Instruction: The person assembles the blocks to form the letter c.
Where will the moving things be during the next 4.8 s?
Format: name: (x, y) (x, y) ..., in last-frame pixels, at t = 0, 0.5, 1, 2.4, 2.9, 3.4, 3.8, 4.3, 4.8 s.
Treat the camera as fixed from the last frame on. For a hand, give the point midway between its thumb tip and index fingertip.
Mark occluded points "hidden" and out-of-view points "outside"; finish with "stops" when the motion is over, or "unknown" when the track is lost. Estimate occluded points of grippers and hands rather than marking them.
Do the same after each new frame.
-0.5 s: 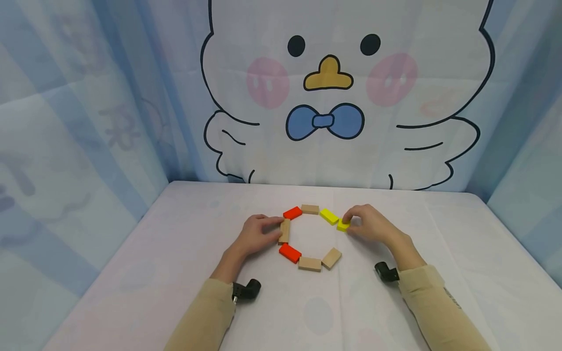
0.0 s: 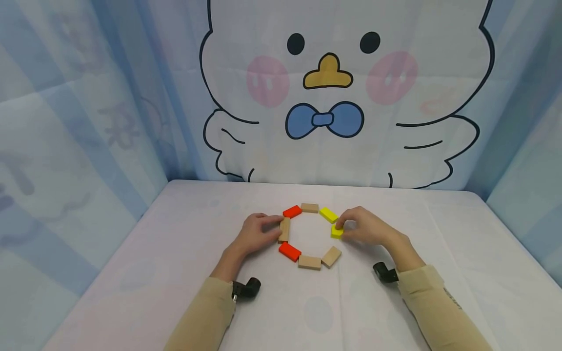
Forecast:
right hand: (341, 232) (340, 236) (340, 238) (339, 231) (338, 219) (334, 217) stops

